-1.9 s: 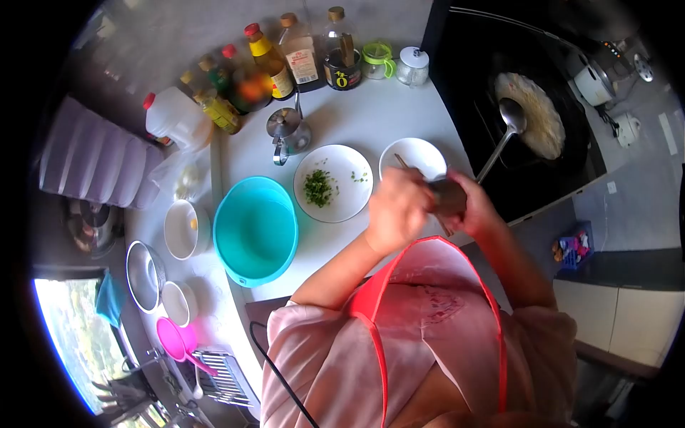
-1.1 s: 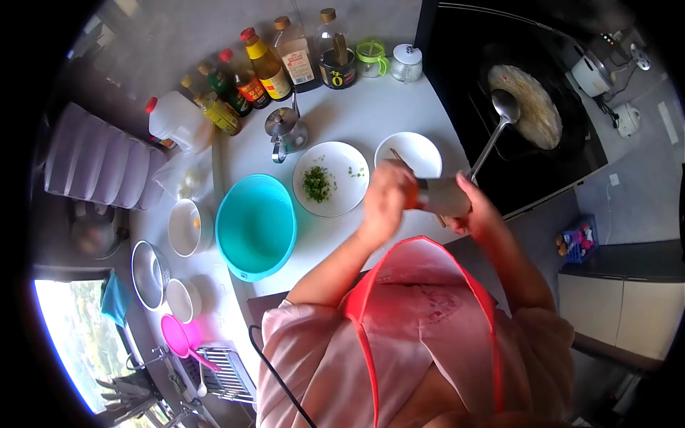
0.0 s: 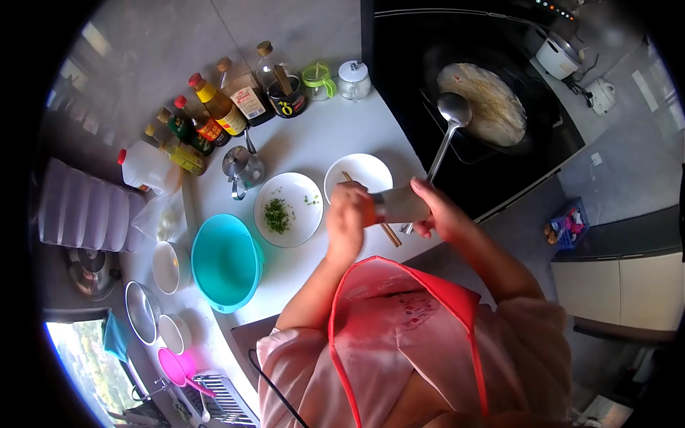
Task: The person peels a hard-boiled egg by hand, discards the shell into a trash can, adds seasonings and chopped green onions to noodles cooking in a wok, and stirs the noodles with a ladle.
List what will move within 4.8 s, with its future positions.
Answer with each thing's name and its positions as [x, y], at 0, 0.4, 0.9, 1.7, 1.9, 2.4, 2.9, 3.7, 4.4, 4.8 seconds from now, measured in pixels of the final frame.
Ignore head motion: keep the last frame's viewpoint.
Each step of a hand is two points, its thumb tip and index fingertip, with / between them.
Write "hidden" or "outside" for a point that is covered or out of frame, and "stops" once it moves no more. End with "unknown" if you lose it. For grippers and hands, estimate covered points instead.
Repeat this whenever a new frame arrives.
seasoning shaker with orange top: [396, 205] [387, 200] [397, 205] [377, 216] [378, 201] [392, 211] [369, 200] [375, 238] [382, 290] [376, 275]
clear plastic shaker lid: hidden hidden [393, 203] [354, 221] [344, 197] hidden hidden [382, 235] [392, 287] [392, 272]
left hand: [357, 198]/[364, 193] [345, 183]/[358, 184] [408, 242]/[375, 170] [387, 250]/[372, 189] [371, 225]/[353, 171] [357, 196]/[364, 190] [332, 183]/[352, 184] [383, 252]/[373, 220] [389, 297]/[384, 270] [391, 286]/[379, 260]
right hand: [413, 185]/[405, 197] [403, 211]/[405, 185] [419, 178]/[395, 197] [397, 243]/[390, 184] [404, 233]/[399, 181] [407, 181]/[396, 197] [387, 207]/[384, 192] [375, 263]/[378, 214] [387, 311]/[386, 266] [385, 293]/[391, 253]

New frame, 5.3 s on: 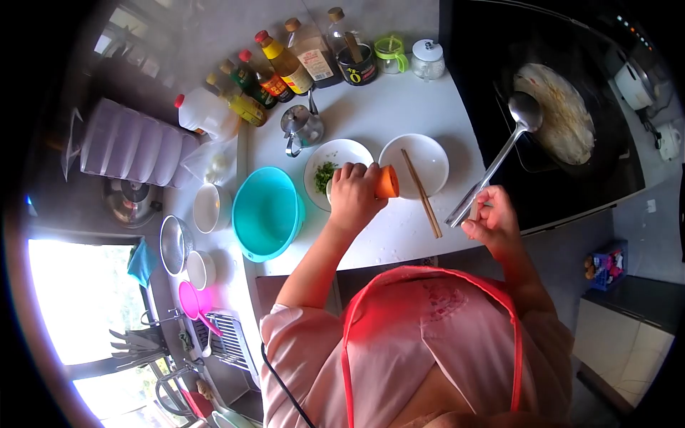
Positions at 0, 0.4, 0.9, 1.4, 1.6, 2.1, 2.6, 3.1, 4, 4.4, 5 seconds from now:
seasoning shaker with orange top: [372, 182] [379, 176] [285, 200] [189, 225] [189, 226] [184, 230] [177, 281] [180, 282] [199, 228] [214, 194] [254, 135]
clear plastic shaker lid: [475, 209] hidden hidden hidden hidden hidden hidden hidden [227, 213] [208, 188] [241, 132]
left hand: [378, 192]/[376, 171] [382, 184]/[381, 165] [307, 205]/[285, 188] [196, 228]/[185, 218] [195, 230]/[186, 221] [191, 235]/[180, 227] [181, 284]/[172, 275] [184, 285]/[176, 275] [189, 219]/[181, 208] [225, 198]/[215, 185] [263, 128]/[254, 117]
right hand: [463, 227]/[479, 200] [479, 222]/[493, 200] [454, 218]/[462, 192] [336, 234]/[348, 210] [307, 240]/[317, 217] [281, 246]/[294, 221] [277, 241]/[286, 219] [267, 241]/[276, 218] [242, 225]/[242, 200] [213, 197]/[217, 173] [234, 126]/[232, 115]

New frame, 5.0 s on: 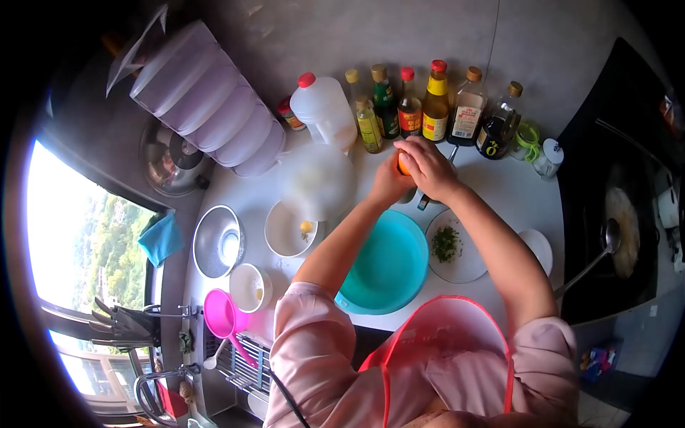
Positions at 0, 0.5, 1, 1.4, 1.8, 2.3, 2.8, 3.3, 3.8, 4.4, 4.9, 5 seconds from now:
seasoning shaker with orange top: [405, 173] [404, 143] stops
clear plastic shaker lid: [392, 163] [404, 135] stops
small oil bottle with yellow label: [368, 126] [368, 126] [368, 126] [368, 128] [502, 215] [559, 315] [538, 322] [524, 321] [591, 293] [625, 249] stops
gold bottle cap: [362, 103] [362, 103] [359, 106] [358, 108] [522, 190] [617, 323] [614, 306] [563, 309] stops
long steel ladle: [591, 264] [591, 264] [591, 264] [591, 264] [591, 264] [591, 264] [591, 264] [591, 264] [594, 271] [643, 300] [650, 298] [650, 297]
left hand: [423, 172]/[411, 153] [419, 148]/[405, 131] [376, 133]/[361, 130] [382, 131]/[366, 122] [499, 236]/[492, 216] [546, 330]/[546, 311] [523, 343]/[522, 329] [512, 339]/[511, 322] [577, 311]/[574, 289] [611, 262]/[608, 241] stops
right hand: [402, 158]/[400, 142] [478, 186]/[475, 179] [551, 269]/[553, 264] [561, 296]/[564, 290] [582, 291]/[599, 268] [592, 317]/[604, 307] [603, 312]/[608, 306] [560, 310]/[570, 311] [569, 309]/[560, 312] [635, 341]/[633, 334] [643, 336]/[641, 331] [643, 336]/[641, 331]

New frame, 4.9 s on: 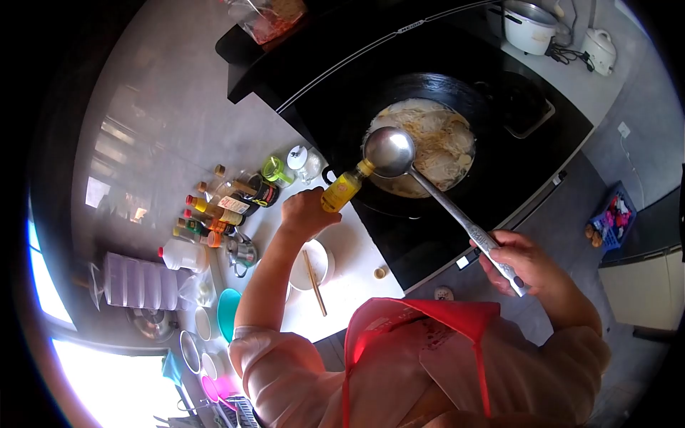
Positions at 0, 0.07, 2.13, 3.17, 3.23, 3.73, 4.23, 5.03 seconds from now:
small oil bottle with yellow label: [341, 192] [342, 191] hidden [334, 195] [332, 197] [319, 220] [310, 231] [309, 237]
long steel ladle: [441, 200] [441, 199] [447, 196] [458, 168] [457, 170] [462, 161] [454, 149] [460, 172]
pale noodles: [428, 147] [428, 147] [428, 147] [428, 147] [428, 147] [414, 146] [410, 152] [400, 158]
right hand: [492, 253]/[479, 248] [493, 252]/[481, 249] [495, 240]/[496, 250] [496, 216]/[496, 213] [492, 212]/[490, 201] [488, 190]/[482, 176] [482, 177]/[482, 180] [493, 189]/[493, 194]

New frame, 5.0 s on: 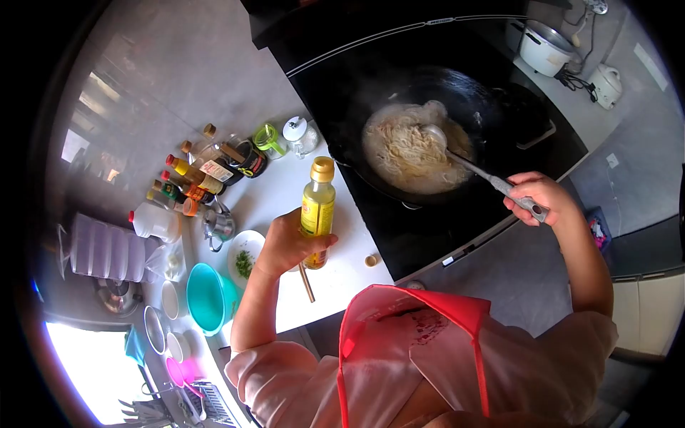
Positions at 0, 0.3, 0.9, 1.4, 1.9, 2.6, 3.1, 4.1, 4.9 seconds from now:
small oil bottle with yellow label: [317, 214] [318, 215] [305, 230] [302, 234] [299, 238] [277, 245] [281, 249] [232, 285] [169, 231]
gold bottle cap: [371, 260] [371, 260] [371, 260] [371, 260] [371, 260] [371, 260] [369, 260] [223, 262] [152, 222]
long steel ladle: [476, 170] [474, 158] [438, 131] [438, 139] [455, 117] [476, 161] [463, 162] stops
pale noodles: [413, 146] [428, 141] [426, 144] [429, 139] [424, 141] [430, 145] [434, 139] stops
left hand: [334, 240]/[318, 223] [334, 242]/[318, 225] [324, 255]/[308, 239] [321, 258]/[306, 244] [319, 261]/[303, 247] [299, 268]/[287, 252] [301, 274]/[288, 258] [247, 303]/[243, 287] [181, 230]/[178, 226]
right hand: [512, 191]/[511, 196] [510, 185]/[510, 191] [471, 163]/[465, 151] [486, 170]/[468, 149] [485, 154]/[472, 129] [520, 211]/[506, 184] [377, 265]/[373, 257] [236, 264]/[220, 254] [202, 240]/[215, 247]

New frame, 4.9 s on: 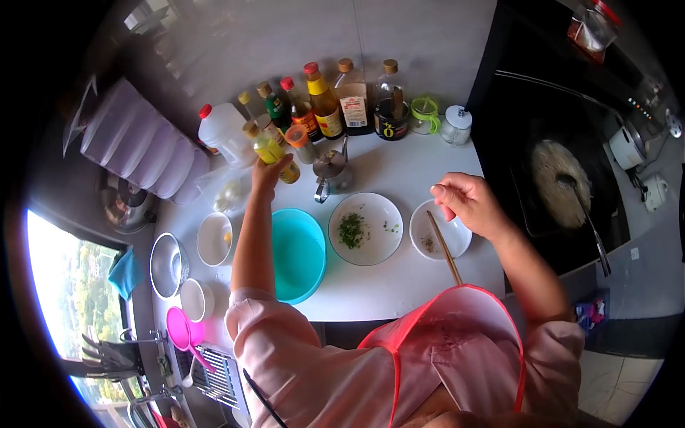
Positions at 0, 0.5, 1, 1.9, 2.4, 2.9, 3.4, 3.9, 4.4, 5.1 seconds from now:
long steel ladle: [585, 214] [585, 214] [584, 213] [606, 223] [579, 207] [586, 207] [584, 209] [592, 231] [582, 204] [595, 212]
shallow white plate: [365, 229] [365, 229] [365, 229] [433, 188] [580, 170] [591, 168] [589, 160] [588, 162] [597, 166] [604, 167]
chopped green onions: [351, 230] [351, 230] [351, 230] [426, 207] [584, 188] [602, 185] [615, 195] [626, 205] [637, 214] [637, 214]
left hand: [290, 157]/[280, 151] [289, 154]/[278, 154] [369, 198]/[373, 189] [406, 155]/[406, 150] [557, 135]/[544, 130] [575, 133]/[559, 128] [573, 122]/[557, 120] [573, 125]/[557, 119] [581, 129]/[566, 121] [587, 132]/[575, 121]
right hand: [433, 190]/[440, 205] [508, 201]/[506, 193] [597, 257]/[606, 242] [605, 267]/[605, 266] [597, 271]/[608, 252] [604, 265]/[612, 246] [608, 260]/[617, 243] [607, 260]/[620, 242] [605, 261]/[616, 243] [615, 262]/[624, 244]

